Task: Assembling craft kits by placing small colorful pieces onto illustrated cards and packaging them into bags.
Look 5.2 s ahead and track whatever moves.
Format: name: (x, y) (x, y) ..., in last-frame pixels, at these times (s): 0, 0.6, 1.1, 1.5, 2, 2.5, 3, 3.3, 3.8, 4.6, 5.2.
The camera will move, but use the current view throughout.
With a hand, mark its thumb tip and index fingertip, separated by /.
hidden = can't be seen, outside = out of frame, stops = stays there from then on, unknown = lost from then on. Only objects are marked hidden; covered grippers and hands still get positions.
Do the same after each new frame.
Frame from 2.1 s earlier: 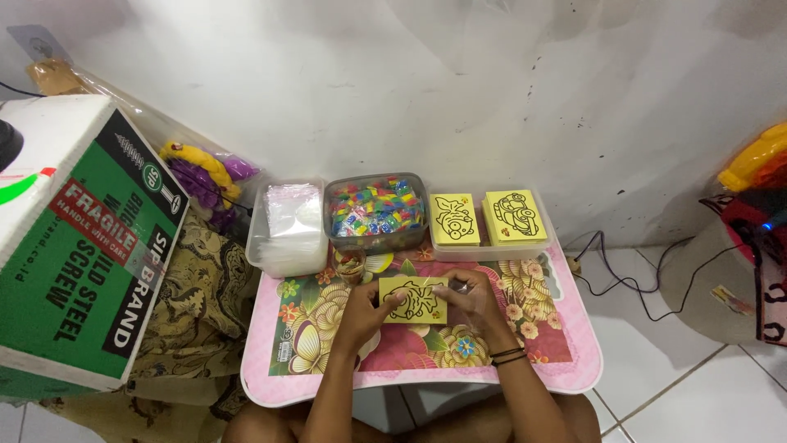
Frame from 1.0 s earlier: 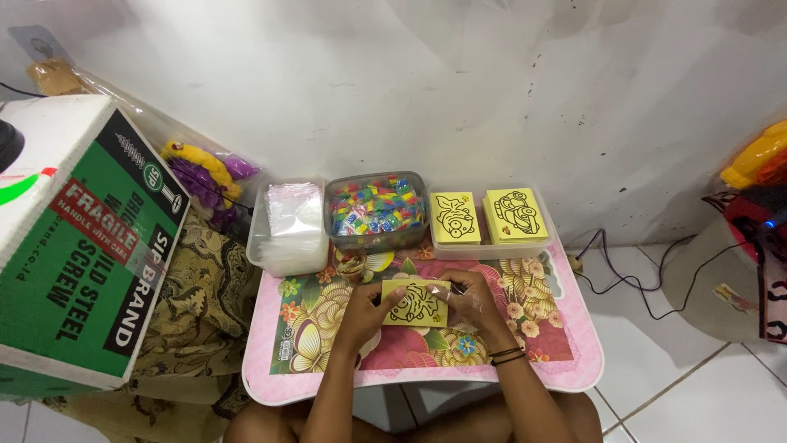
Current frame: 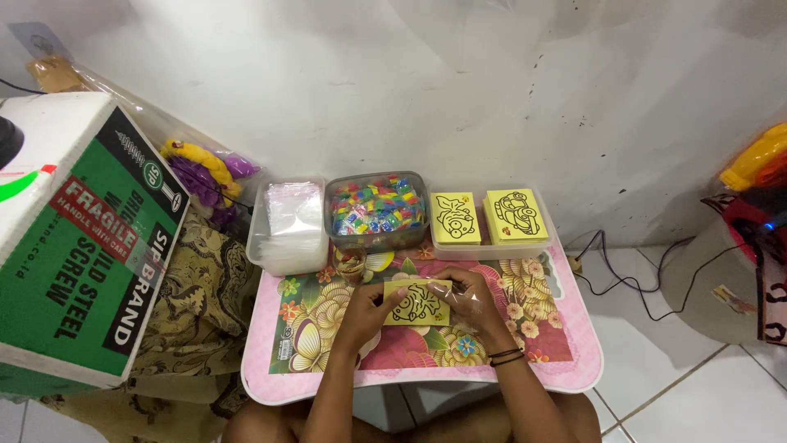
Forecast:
yellow fish card in clear bag: (416, 303) (412, 298) (407, 292) (403, 292) (405, 292) (406, 292) (405, 291) (404, 291) (405, 291) (405, 293) (412, 300)
small packet of colorful pieces: hidden hidden hidden hidden hidden hidden (483, 246) (477, 284) (455, 280) (422, 291) (420, 299)
left hand: (410, 290)/(410, 304) (402, 283)/(408, 296) (395, 277)/(402, 289) (395, 275)/(399, 288) (393, 277)/(401, 281) (393, 278)/(402, 281) (392, 278)/(401, 282) (394, 274)/(402, 287) (397, 273)/(400, 292) (397, 275)/(397, 294) (400, 288)/(397, 302)
right hand: (428, 288)/(426, 284) (433, 283)/(429, 274) (470, 266)/(465, 274) (496, 259)/(485, 266) (417, 226)/(399, 205) (424, 224)/(404, 205) (496, 254)/(495, 246) (491, 289)/(491, 278) (444, 290)/(454, 274) (425, 285)/(435, 284) (421, 297)/(431, 292)

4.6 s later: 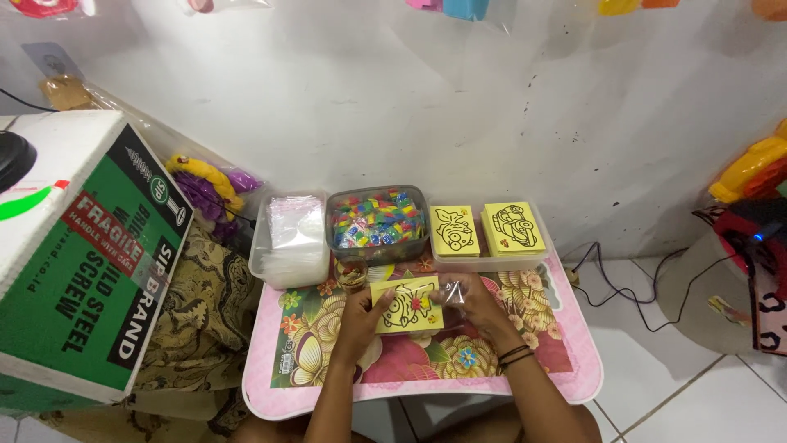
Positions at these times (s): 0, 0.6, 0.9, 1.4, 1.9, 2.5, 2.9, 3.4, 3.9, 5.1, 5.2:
small packet of colorful pieces: (423, 303) (421, 310) (417, 313) (417, 312) (414, 315) (414, 316) (414, 316) (416, 320) (415, 320) (415, 308) (422, 309)
left hand: (399, 286)/(400, 305) (402, 299)/(399, 313) (407, 298)/(406, 308) (400, 301)/(403, 311) (404, 302)/(404, 310) (404, 299)/(406, 312) (404, 300)/(400, 320) (410, 302)/(401, 327) (405, 300)/(400, 323) (394, 297)/(398, 305) (404, 295)/(409, 295)
right hand: (426, 296)/(436, 296) (423, 309)/(432, 304) (433, 307)/(429, 304) (428, 311)/(428, 304) (421, 320)/(420, 303) (423, 314)/(425, 304) (419, 319)/(425, 308) (427, 298)/(434, 307) (424, 303)/(434, 309) (436, 303)/(440, 285) (438, 298)/(442, 282)

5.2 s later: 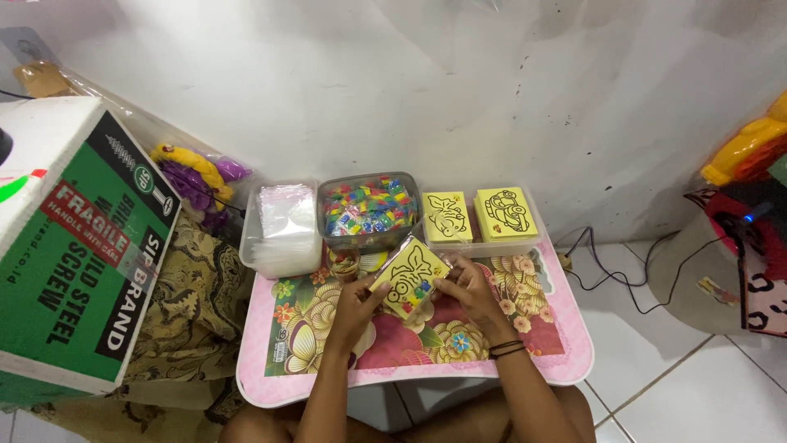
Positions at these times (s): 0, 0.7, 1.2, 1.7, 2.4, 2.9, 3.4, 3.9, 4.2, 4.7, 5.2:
yellow fish card in clear bag: (409, 278) (408, 278) (408, 279) (420, 290) (421, 304) (424, 309) (425, 309) (422, 307) (421, 306) (421, 304) (425, 298)
small packet of colorful pieces: (416, 295) (424, 285) (423, 289) (432, 303) (435, 313) (439, 317) (439, 316) (434, 316) (433, 315) (432, 314) (438, 304)
left hand: (397, 282)/(403, 281) (397, 288)/(394, 274) (397, 289)/(394, 277) (401, 291)/(405, 291) (395, 287)/(393, 265) (389, 281)/(396, 284) stops
right hand: (432, 284)/(436, 268) (432, 284)/(430, 275) (437, 276)/(434, 258) (442, 279)/(453, 239) (435, 275)/(429, 253) (438, 273)/(435, 270) (437, 271)/(434, 270) (436, 274)/(431, 272) (435, 276)/(434, 275) (438, 277)/(436, 268) (439, 272)/(440, 264)

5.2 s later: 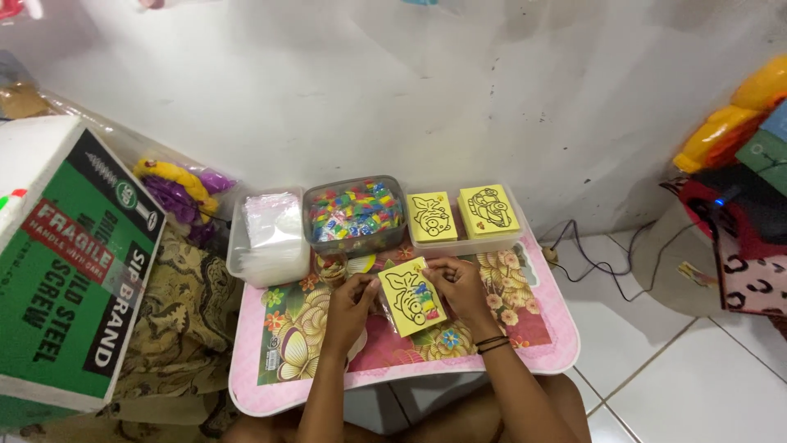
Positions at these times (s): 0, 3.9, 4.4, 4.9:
yellow fish card in clear bag: (412, 297) (606, 317) (624, 326) (624, 326)
left hand: (379, 281)/(386, 283) (369, 294)/(371, 305) (407, 278)/(406, 293) (407, 277)/(408, 290)
right hand: (425, 271)/(425, 263) (585, 340)/(599, 323) (569, 264)/(583, 247) (415, 284)/(412, 278)

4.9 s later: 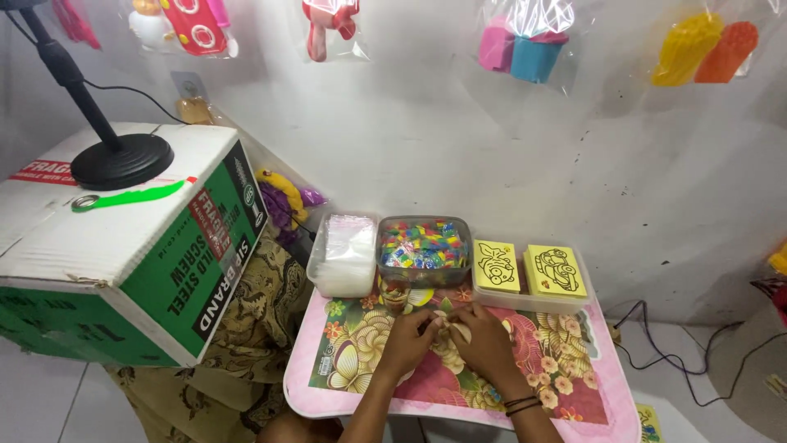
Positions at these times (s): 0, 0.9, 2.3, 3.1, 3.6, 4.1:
clear plastic bag: (348, 240) (352, 241) (486, 285) (475, 298) stops
left hand: (443, 318)/(442, 332) (352, 260)/(351, 254) (460, 282)/(467, 285) (451, 309)/(430, 272) (449, 301)/(465, 281) (452, 300)/(455, 307)
right hand: (451, 327)/(449, 320) (477, 313)/(472, 315) (533, 298)/(522, 269) (500, 293)/(510, 279) (499, 291)/(509, 284) (518, 292)/(515, 293)

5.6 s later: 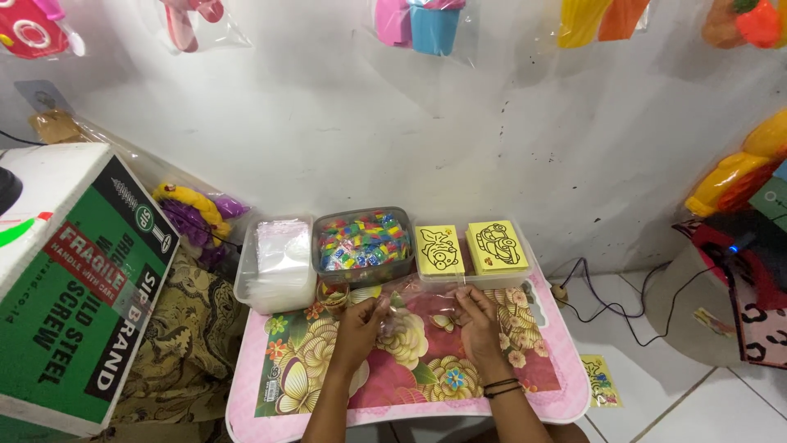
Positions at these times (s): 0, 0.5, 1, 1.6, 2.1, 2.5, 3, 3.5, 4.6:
yellow car card: (497, 246) (497, 246) (497, 246) (497, 246) (497, 246) (497, 246) (497, 246) (498, 239) (492, 303)
left hand: (387, 300)/(389, 321) (397, 313)/(395, 319) (393, 310)/(392, 321) stops
right hand: (457, 296)/(452, 299) (455, 293)/(437, 282) (489, 289)/(484, 288) (480, 255)/(491, 250) (482, 254)/(488, 256) (482, 257)/(483, 253) (483, 257)/(483, 255) (478, 254)/(483, 253) (517, 290)/(500, 291)

